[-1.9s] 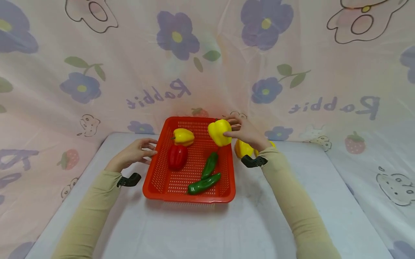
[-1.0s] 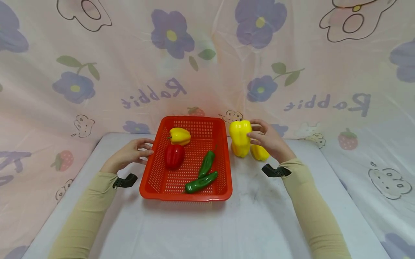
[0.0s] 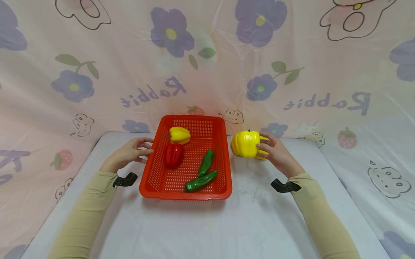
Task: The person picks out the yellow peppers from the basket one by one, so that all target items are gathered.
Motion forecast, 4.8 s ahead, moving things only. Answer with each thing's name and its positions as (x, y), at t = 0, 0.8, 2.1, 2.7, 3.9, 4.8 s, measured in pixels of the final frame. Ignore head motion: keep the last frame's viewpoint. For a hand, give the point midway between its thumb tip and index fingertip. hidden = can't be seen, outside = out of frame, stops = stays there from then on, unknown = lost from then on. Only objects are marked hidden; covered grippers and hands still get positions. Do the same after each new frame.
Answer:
yellow bell pepper: (248, 144) (243, 160) (243, 168) (239, 167) stops
right hand: (259, 138) (253, 156) (254, 165) (260, 159) (241, 132) (213, 129)

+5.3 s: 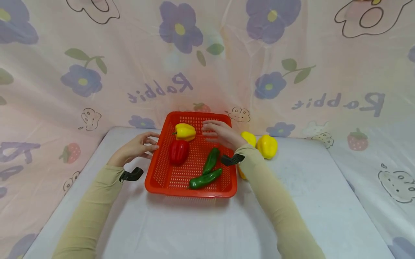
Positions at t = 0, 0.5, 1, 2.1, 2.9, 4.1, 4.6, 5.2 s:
right hand: (206, 124) (199, 126) (199, 124) (198, 125) (192, 133) (188, 140) (187, 138) (196, 127)

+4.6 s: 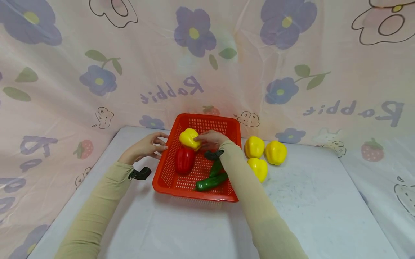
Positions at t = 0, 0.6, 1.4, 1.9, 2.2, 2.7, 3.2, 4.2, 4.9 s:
yellow bell pepper: (190, 140) (198, 130) (211, 127) (229, 123) (242, 123) (261, 128) (292, 143) (293, 176) (288, 179)
right hand: (196, 140) (205, 129) (220, 125) (239, 122) (251, 121) (271, 128) (302, 144) (305, 177) (299, 180)

